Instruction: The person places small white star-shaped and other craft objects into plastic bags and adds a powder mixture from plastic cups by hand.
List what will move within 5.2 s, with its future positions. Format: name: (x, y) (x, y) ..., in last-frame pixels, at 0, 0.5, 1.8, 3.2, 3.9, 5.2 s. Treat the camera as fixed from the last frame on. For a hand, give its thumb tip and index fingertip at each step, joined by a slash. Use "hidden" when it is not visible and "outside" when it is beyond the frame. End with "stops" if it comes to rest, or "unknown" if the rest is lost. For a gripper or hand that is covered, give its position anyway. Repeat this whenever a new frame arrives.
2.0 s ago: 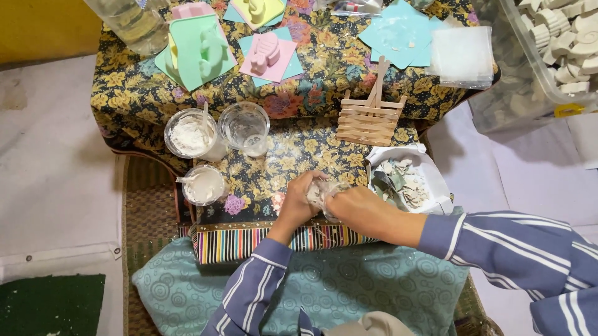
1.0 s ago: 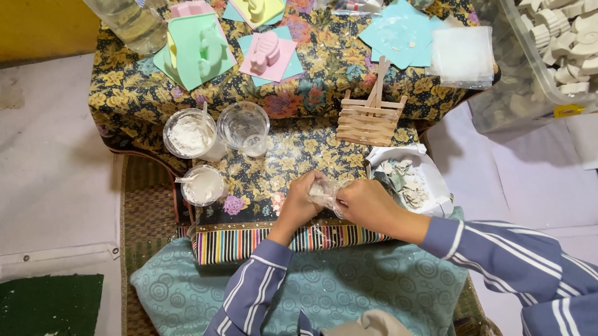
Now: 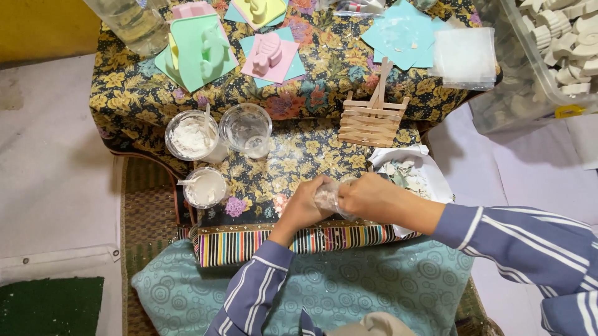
clear plastic mixing cup: (334, 198) (333, 199) (340, 202) (347, 179) (414, 179) (415, 175)
wooden craft stick: hidden hidden (351, 198) (417, 166) (408, 166) (408, 166)
left hand: (340, 209)/(338, 188) (336, 213)/(337, 188) (341, 208)/(342, 185) (352, 200)/(336, 169) (432, 186)/(420, 160) (428, 183)/(422, 159)
right hand: (351, 198)/(356, 202) (360, 198)/(360, 206) (346, 210)/(349, 216) (423, 171)/(417, 161) (404, 191)/(413, 166) (417, 184)/(415, 160)

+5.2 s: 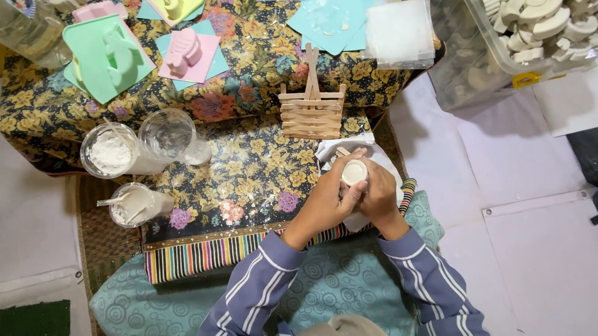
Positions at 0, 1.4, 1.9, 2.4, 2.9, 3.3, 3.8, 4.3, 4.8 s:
clear plastic mixing cup: (354, 175) (352, 169) (358, 170) (380, 169) (324, 190) (240, 202) (217, 198) (211, 194) (211, 194)
clear plastic spoon: (111, 127) (111, 127) (111, 127) (111, 127) (111, 127) (111, 127) (111, 127) (110, 132) (74, 154)
left hand: (364, 183)/(360, 156) (366, 182)/(350, 153) (365, 186)/(356, 153) (337, 184)/(336, 158) (334, 240)/(292, 163) (254, 213)/(225, 178) (225, 210)/(197, 183) (223, 242)/(179, 212) (91, 170)/(78, 140)
right hand: (355, 184)/(357, 157) (344, 174)/(353, 150) (360, 185)/(359, 142) (368, 175)/(381, 148) (370, 193)/(358, 204) (243, 217)/(249, 192) (248, 213)/(231, 172) (123, 126)/(128, 120) (117, 141)/(96, 150)

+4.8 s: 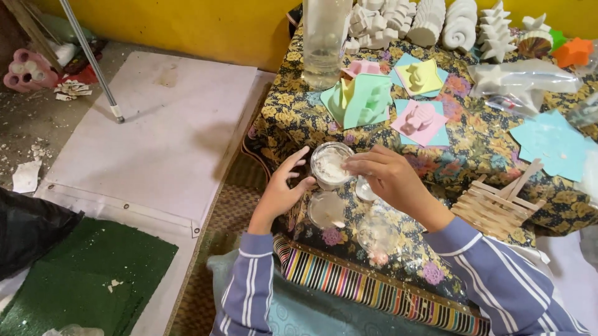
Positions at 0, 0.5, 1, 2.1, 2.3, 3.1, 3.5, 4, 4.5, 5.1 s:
clear plastic mixing cup: (378, 235) (378, 235) (378, 235) (378, 235) (378, 235) (375, 228) (372, 219) (376, 220) (371, 218) (373, 212)
clear plastic spoon: (342, 165) (345, 166) (349, 169) (357, 159) (357, 158) (360, 156) (380, 164) (398, 213) (397, 213) (341, 167)
left hand: (317, 174)/(308, 146) (331, 184)/(320, 141) (335, 184)/(326, 142) (284, 197)/(284, 181) (333, 271)/(334, 260) (381, 248)/(372, 214) (388, 230)/(368, 202) (388, 230)/(364, 201) (387, 229)/(364, 197) (345, 203)/(333, 160)
right hand: (360, 165)/(344, 166) (370, 168)/(351, 170) (358, 171)/(357, 167) (376, 147)/(366, 151) (382, 149)/(373, 149) (387, 145)/(378, 147) (416, 152)/(404, 154) (419, 214)/(411, 212) (432, 222)/(414, 214) (353, 166)/(345, 165)

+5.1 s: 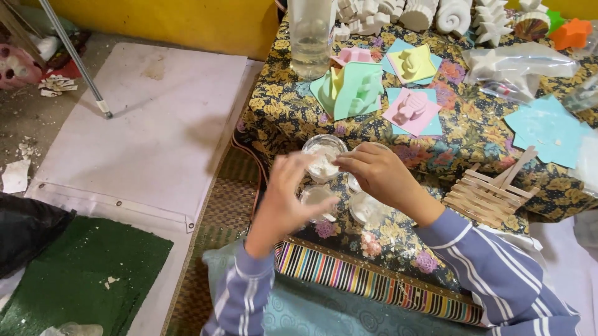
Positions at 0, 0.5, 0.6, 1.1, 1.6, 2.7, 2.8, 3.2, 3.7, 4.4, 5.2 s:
clear plastic spoon: (332, 162) (335, 165) (337, 162) (337, 155) (347, 151) (393, 203) (389, 206) (381, 215) (332, 150) (337, 161) (334, 166)
left hand: (336, 201)/(323, 155) (328, 179)/(313, 138) (328, 179)/(313, 137) (328, 180)/(313, 138) (303, 224)/(295, 199) (372, 230)/(354, 198) (371, 228)/(354, 200) (366, 230)/(346, 200) (326, 205)/(321, 177) (325, 180)/(310, 136) (325, 179)/(310, 136)
right hand: (345, 161)/(337, 159) (345, 164)/(342, 162) (349, 160)/(345, 160) (349, 145)/(345, 157) (369, 141)/(358, 143) (428, 191)/(415, 191) (414, 203)/(403, 203) (406, 226)/(392, 224) (358, 149)/(348, 152) (362, 163)/(352, 165) (345, 166)/(341, 163)

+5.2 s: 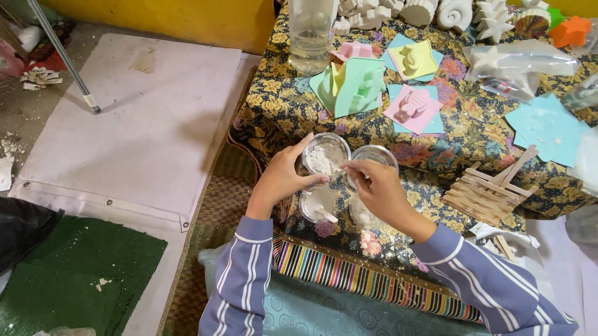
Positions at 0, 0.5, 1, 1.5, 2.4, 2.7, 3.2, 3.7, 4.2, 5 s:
clear plastic spoon: (336, 167) (347, 154) (350, 152) (350, 154) (365, 163) (396, 194) (387, 220) (391, 165) (338, 160) hidden
clear plastic water bottle: (312, 34) (312, 34) (312, 34) (312, 34) (312, 34) (312, 34) (312, 34) (312, 34) (312, 34) outside
left hand: (327, 181)/(311, 136) (327, 180)/(310, 136) (320, 233)/(312, 218) (380, 277)/(379, 247) (377, 223)/(351, 197) (370, 226)/(353, 197) stops
right hand: (348, 168)/(343, 164) (368, 143)/(361, 144) (373, 142)/(363, 147) (372, 146)/(365, 146) (399, 149)/(393, 150) (429, 183)/(421, 183) (410, 226)/(394, 226) (429, 164)/(423, 156) (339, 160)/(349, 149) outside

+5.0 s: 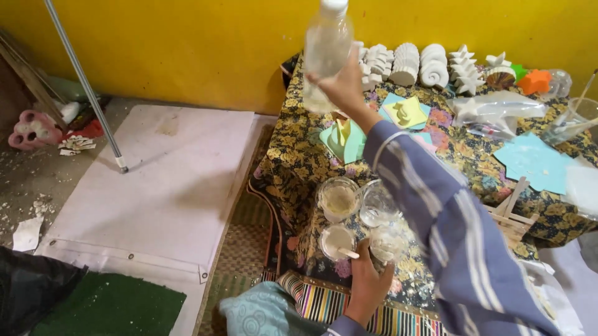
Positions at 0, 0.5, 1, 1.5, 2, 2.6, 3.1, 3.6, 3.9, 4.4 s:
clear plastic mixing cup: (387, 245) (394, 249) (393, 257) stops
clear plastic water bottle: (328, 58) (531, 221) (468, 284) (477, 281) (468, 297) (470, 306) (468, 304) stops
white bottle cap: (335, 5) outside (489, 267) (504, 277) (382, 293) (365, 277) stops
left hand: (389, 265)/(371, 238) (398, 271)/(378, 237) outside/(426, 320) (532, 298)/(493, 261) (379, 297)/(386, 271) (365, 280)/(368, 266) stops
right hand: (306, 76)/(334, 41) (485, 246)/(547, 221) (430, 290)/(485, 270) (421, 288)/(472, 252) (454, 333)/(470, 265) outside/(467, 271) (471, 335)/(468, 269) stops

